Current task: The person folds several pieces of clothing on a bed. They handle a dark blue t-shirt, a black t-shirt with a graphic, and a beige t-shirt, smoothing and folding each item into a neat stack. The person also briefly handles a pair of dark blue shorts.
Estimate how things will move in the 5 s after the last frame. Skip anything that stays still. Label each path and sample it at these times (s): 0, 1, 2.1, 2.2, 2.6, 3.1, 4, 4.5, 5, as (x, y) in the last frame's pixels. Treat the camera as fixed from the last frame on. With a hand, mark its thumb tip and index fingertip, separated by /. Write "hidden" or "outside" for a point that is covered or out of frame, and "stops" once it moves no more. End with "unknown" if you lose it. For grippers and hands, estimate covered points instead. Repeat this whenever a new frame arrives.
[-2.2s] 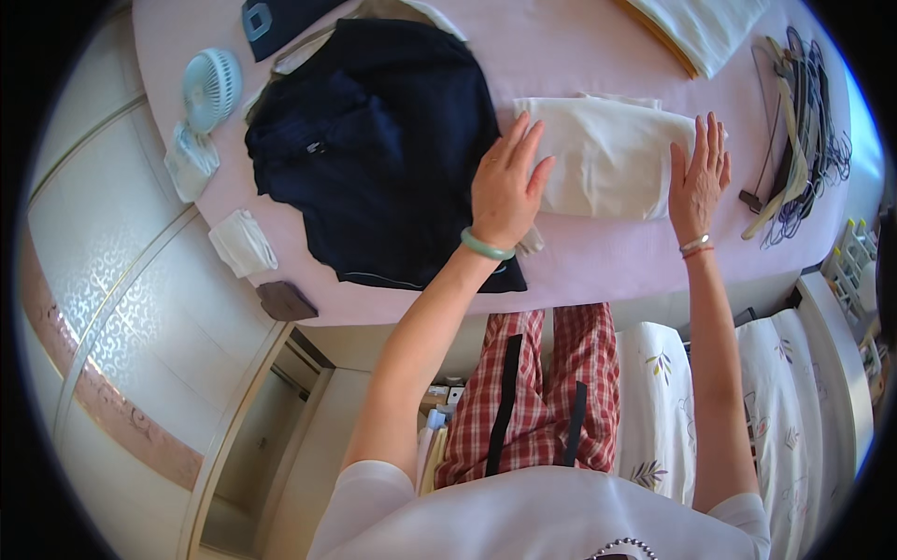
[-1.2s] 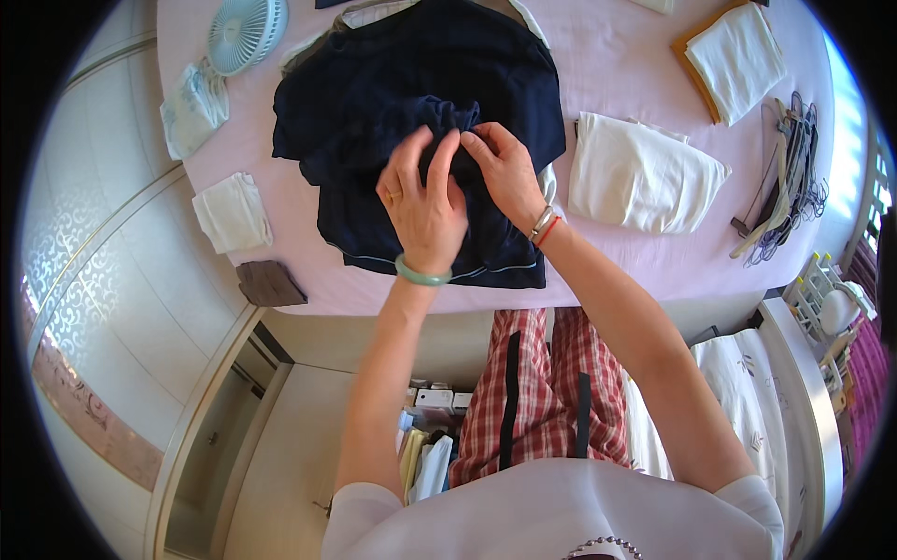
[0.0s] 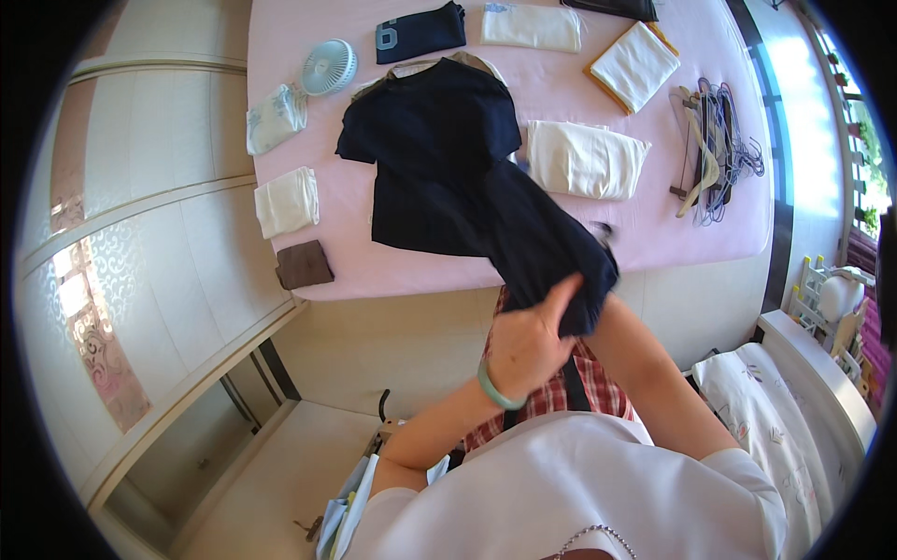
navy sweatpants with lettering: (540, 245) (554, 346) (639, 269) (588, 281) (521, 306) (593, 348) (591, 413) (528, 308) (538, 485)
left hand: (565, 331)/(579, 276) (463, 241)/(522, 250) (455, 257)/(488, 239) (383, 251)/(419, 232) (370, 292)/(395, 248) (670, 434)/(675, 399) (534, 338)/(569, 329) (344, 310)/(395, 290) (565, 447)/(482, 431)
right hand: (513, 217)/(499, 195) (540, 351)/(512, 330) (694, 264)/(696, 221) (680, 261)/(677, 225) (663, 244)/(658, 237) (554, 292)/(541, 284) (590, 327)/(560, 311) (700, 231)/(696, 216) (572, 367)/(543, 335)

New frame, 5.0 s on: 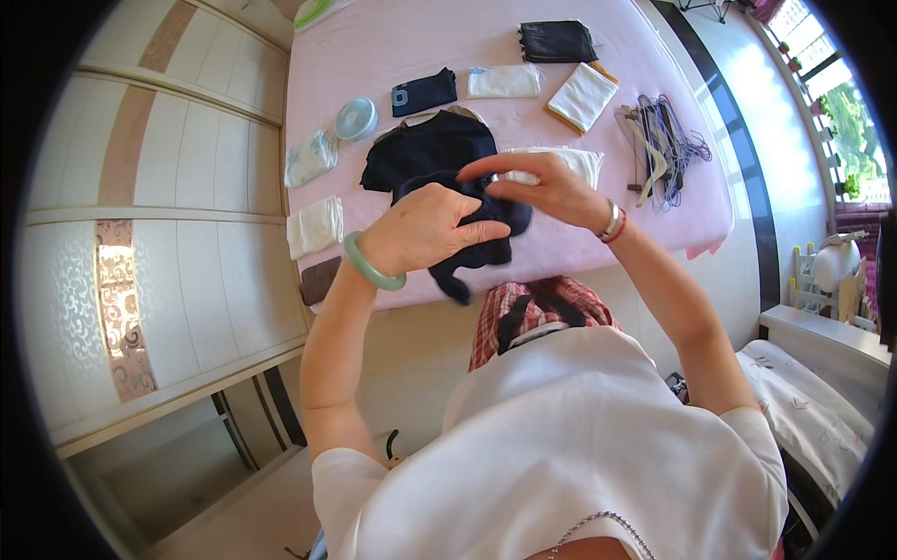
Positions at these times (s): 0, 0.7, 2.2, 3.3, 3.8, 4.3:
navy sweatpants with lettering: (476, 231) (484, 208) (470, 156) (466, 192) (359, 266) (442, 277)
left hand: (502, 233)/(447, 234) (400, 206)/(387, 193) (382, 125)/(355, 118) (310, 148)/(296, 123) (251, 175)/(240, 129) (372, 167)/(381, 105)
right hand: (499, 186)/(481, 176) (533, 181)/(539, 159) (565, 74)/(572, 45) (623, 226)/(633, 233) (534, 416)/(521, 321) (489, 271)/(490, 184)

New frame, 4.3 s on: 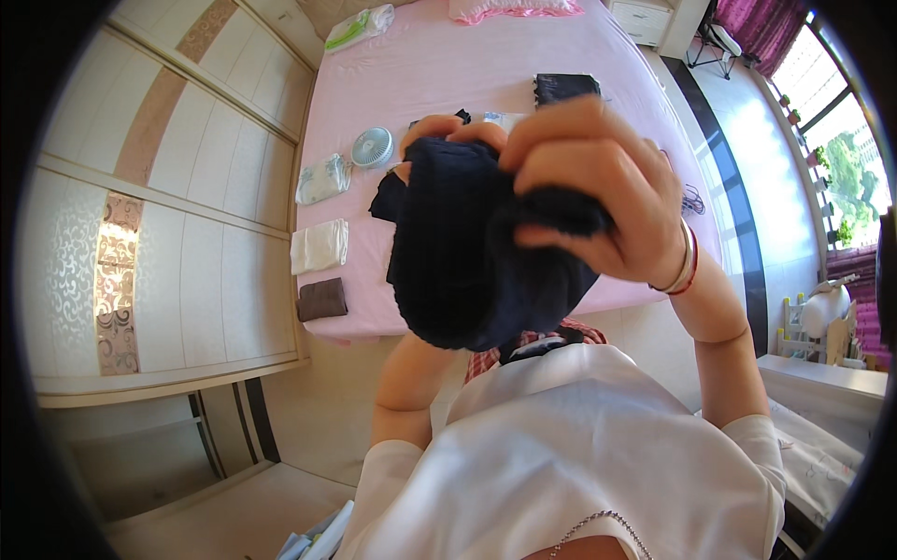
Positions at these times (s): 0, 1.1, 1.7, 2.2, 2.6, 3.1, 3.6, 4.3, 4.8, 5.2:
navy sweatpants with lettering: (476, 252) (506, 182) (502, 205) (544, 201) (608, 202) (619, 204) (586, 205) (530, 264) (538, 234) (539, 275)
left hand: (429, 166)/(440, 121) (506, 192)/(459, 122) (482, 164)/(469, 128) (497, 245)/(501, 250) (531, 259)/(541, 256) (509, 236)/(533, 232) (492, 224)/(480, 200) (475, 228)/(486, 240) (462, 229)/(471, 240) (476, 266)/(476, 246)
right hand: (517, 242)/(527, 176) (517, 157)/(547, 111) (555, 181)/(561, 132) (570, 192)/(577, 141) (638, 201)/(652, 151) (687, 198)/(691, 149) (625, 216)/(643, 155) (603, 242)/(597, 212) (622, 216)/(610, 193) (606, 267)/(595, 240)

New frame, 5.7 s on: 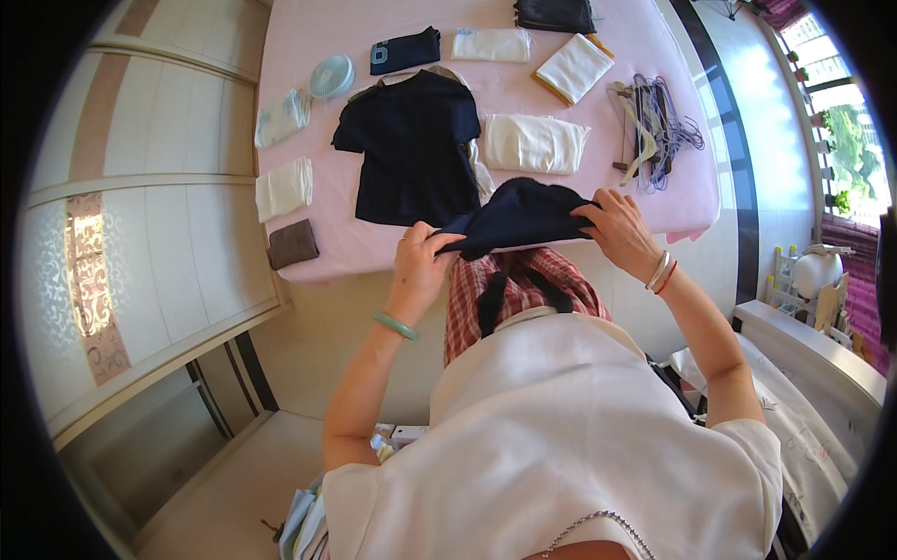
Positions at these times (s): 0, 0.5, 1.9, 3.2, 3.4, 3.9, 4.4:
navy sweatpants with lettering: (521, 217) (450, 228) (376, 210) (350, 187) stops
left hand: (454, 253)/(458, 235) (378, 233)/(387, 234) (368, 262)/(367, 242) (321, 214)/(322, 215) (332, 194)/(324, 187) (360, 200)/(345, 192) (338, 212)/(339, 224)
right hand: (589, 231)/(580, 213) (501, 192)/(509, 185) (423, 216)/(402, 215) (367, 150)/(367, 142) (353, 169)/(343, 153) (360, 180)/(351, 165) (364, 173)/(374, 150)

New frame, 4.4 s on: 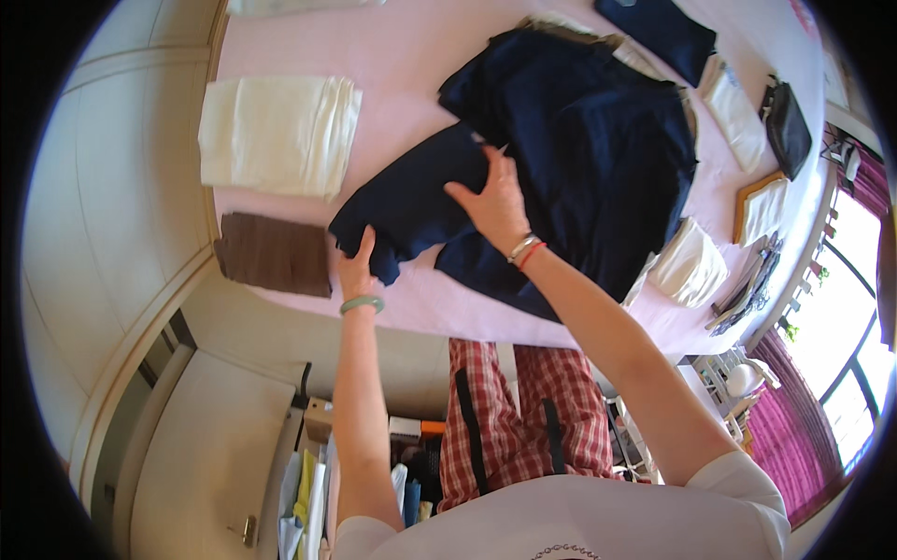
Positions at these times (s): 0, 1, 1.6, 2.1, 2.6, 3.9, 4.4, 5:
navy sweatpants with lettering: (413, 196) (453, 150) (477, 118) (477, 118) hidden hidden hidden hidden
folded navy garment with number 6: (659, 31) (659, 31) (657, 36) (567, 126) (460, 156) (455, 148) (397, 171) (406, 172)
left hand: (364, 228)/(351, 229) (373, 173)/(366, 162) (508, 136)/(522, 125) (440, 139)/(453, 109) (394, 192)/(349, 179) (407, 168)/(395, 163) (374, 233)/(364, 228) (437, 213)/(386, 185)
right hand: (450, 187)/(487, 146) (683, 71)/(665, 70) (711, 65)/(700, 56) (642, 178)/(644, 149) (546, 169)/(567, 144) (524, 143)/(532, 155) (456, 101)/(455, 90) (394, 198)/(373, 143)

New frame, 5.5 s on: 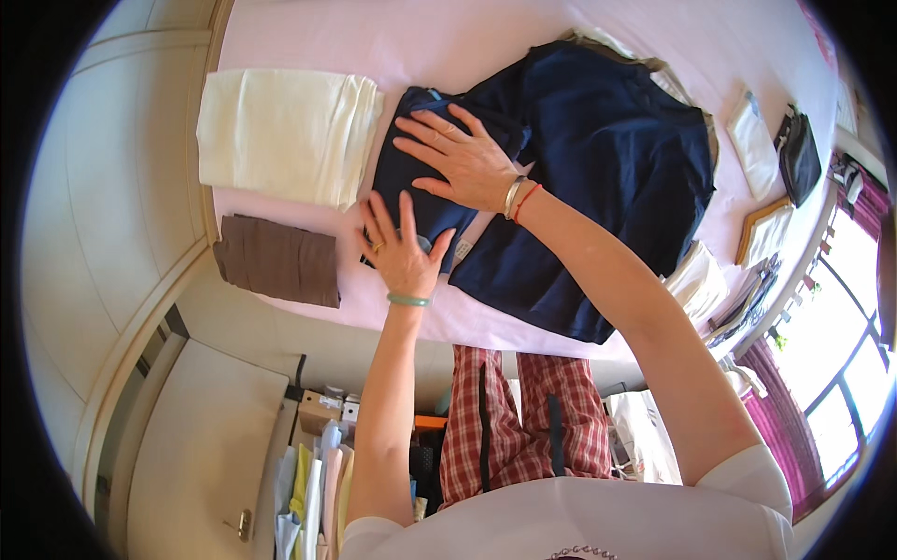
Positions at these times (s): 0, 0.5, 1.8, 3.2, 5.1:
plain dark navy t-shirt: (596, 175) (583, 191) (556, 182) (666, 445) (624, 404)
left hand: (448, 230)/(399, 195) (519, 223)/(514, 197) (518, 292)/(521, 292) (654, 548)/(669, 542) (473, 424)/(491, 385)
right hand: (419, 180)/(404, 139) (632, 124)/(645, 106) (559, 317)/(563, 308) (706, 409)/(703, 398) (738, 392)/(729, 386)

